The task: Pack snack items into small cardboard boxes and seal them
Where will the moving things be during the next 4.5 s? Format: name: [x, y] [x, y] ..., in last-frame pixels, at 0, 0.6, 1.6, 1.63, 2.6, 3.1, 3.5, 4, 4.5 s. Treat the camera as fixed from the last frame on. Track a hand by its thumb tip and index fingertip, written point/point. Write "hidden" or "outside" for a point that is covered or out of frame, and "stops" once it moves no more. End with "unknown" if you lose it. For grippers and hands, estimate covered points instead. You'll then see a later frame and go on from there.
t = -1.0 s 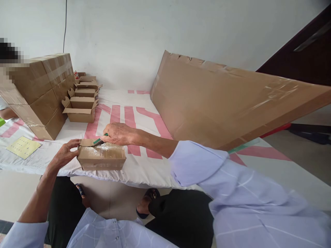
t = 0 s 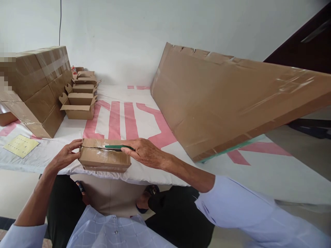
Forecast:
green utility knife: [117, 147] [123, 148] [117, 148] [118, 148] [140, 149] [127, 143] [159, 143] [159, 159] [159, 159]
left hand: [85, 154]/[90, 144] [86, 158]/[91, 147] [84, 158]/[91, 145] [84, 157]/[91, 145] [89, 155]/[92, 145] [90, 156]/[91, 143] [91, 159]/[88, 136] [91, 162]/[87, 133] [94, 162]/[93, 142]
right hand: [122, 148]/[113, 147] [132, 149]/[124, 149] [120, 148]/[121, 153] [120, 148]/[121, 152] [148, 150]/[144, 154] [136, 142]/[133, 147] [165, 149]/[161, 146] [120, 152]/[121, 133] [115, 151]/[113, 139]

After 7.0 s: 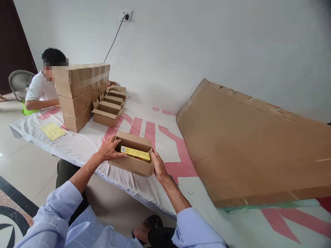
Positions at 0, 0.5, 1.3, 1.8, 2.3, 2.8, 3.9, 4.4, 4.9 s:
small cardboard box: [133, 155] [132, 156] [143, 157] [156, 156] [156, 156] [156, 156] [156, 156] [166, 146] [114, 114]
yellow snack box: [136, 154] [131, 153] [150, 139] [153, 141] [155, 118] [141, 119] [159, 116] [182, 124] [147, 128]
left hand: [127, 156]/[122, 141] [128, 159]/[124, 141] [123, 159]/[125, 135] [129, 138]/[126, 125] [134, 126]/[126, 123] [133, 130]/[125, 128] [133, 150]/[132, 141] [134, 149]/[135, 152] [96, 120]/[97, 122]
right hand: [152, 152]/[149, 147] [141, 157]/[138, 153] [147, 145]/[147, 142] [147, 139]/[146, 134] [142, 131]/[139, 125] [136, 121]/[135, 120] [152, 127]/[154, 125] [177, 133]/[182, 132] [143, 132]/[147, 130]

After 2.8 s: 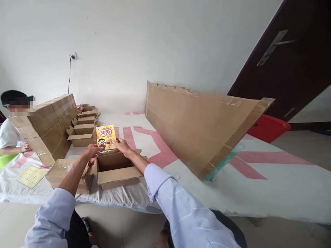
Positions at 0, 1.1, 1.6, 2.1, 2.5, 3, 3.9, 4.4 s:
small cardboard box: [118, 169] [119, 170] [123, 158] [80, 143] [78, 145] [81, 144] [86, 144] [89, 142]
green utility knife: [165, 181] [165, 181] [165, 181] [165, 181] [165, 181] [165, 181] [158, 173] [158, 173]
yellow snack box: [106, 138] [118, 130] [141, 129] [119, 141] [97, 143] [97, 141] [100, 139] [100, 139]
left hand: [109, 148]/[102, 149] [114, 167]/[112, 158] [115, 166]/[118, 168] [74, 151]/[76, 152] [69, 156]/[72, 155] [74, 153]/[76, 153] [87, 151]/[81, 150] [90, 148]/[83, 148]
right hand: [108, 139]/[108, 138] [122, 139]/[125, 135] [145, 136]/[149, 133] [120, 145]/[124, 141] [97, 147]/[97, 142] [95, 143]/[93, 137] [161, 178]/[158, 172] [161, 177]/[158, 173]

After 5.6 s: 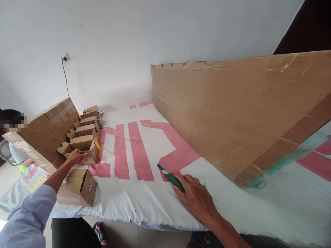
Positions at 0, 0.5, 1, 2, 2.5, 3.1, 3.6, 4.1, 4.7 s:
small cardboard box: [82, 150] [84, 145] [86, 140] [85, 142] [84, 143] [80, 150] stops
green utility knife: [172, 178] [172, 179] [172, 179] [171, 180] [171, 179] [175, 182] [179, 185] stops
left hand: [89, 154]/[82, 153] [91, 148]/[83, 148] [92, 142]/[86, 142] unknown
right hand: [177, 184]/[173, 178] [177, 183]/[173, 179] [178, 184]/[173, 179] [177, 184]/[173, 180] [176, 183]/[173, 180] [177, 186]/[177, 183] [180, 190]/[181, 185] [180, 189]/[181, 183] [181, 191]/[183, 188]

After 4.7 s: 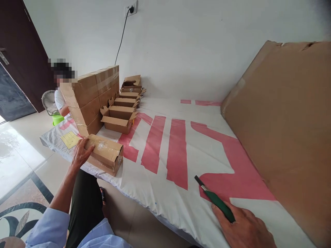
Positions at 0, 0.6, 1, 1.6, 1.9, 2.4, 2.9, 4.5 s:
green utility knife: [215, 199] [214, 198] [213, 197] [214, 196] [213, 196] [214, 196] [215, 196] [129, 146]
small cardboard box: [103, 154] [128, 160] [131, 161] [130, 160] [130, 160] [136, 163] [135, 162] hidden
left hand: [93, 144]/[90, 139] [111, 149]/[110, 147] [111, 148]/[111, 145] [111, 146]/[112, 146] [112, 145]/[114, 146] [119, 149]/[119, 149] [108, 144]/[110, 147] unknown
right hand: [216, 205]/[217, 202] [215, 203]/[216, 202] [216, 204]/[215, 202] [216, 203]/[217, 202] [216, 203]/[217, 201] [216, 203]/[218, 202] [218, 204]/[217, 202] [137, 144]/[144, 152]

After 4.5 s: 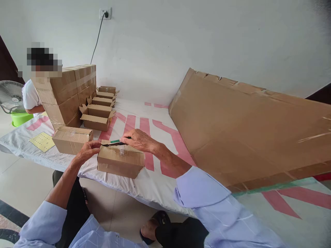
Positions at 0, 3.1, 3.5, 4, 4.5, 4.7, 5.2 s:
green utility knife: [115, 142] [170, 171] [170, 163] stops
small cardboard box: hidden [119, 151] [118, 156] [122, 157] stops
right hand: [120, 140]/[126, 147] [170, 178]/[169, 172] [129, 165]/[130, 141] [132, 169]/[130, 143] [134, 159]/[135, 141] [137, 157]/[137, 140] [139, 152]/[137, 143]

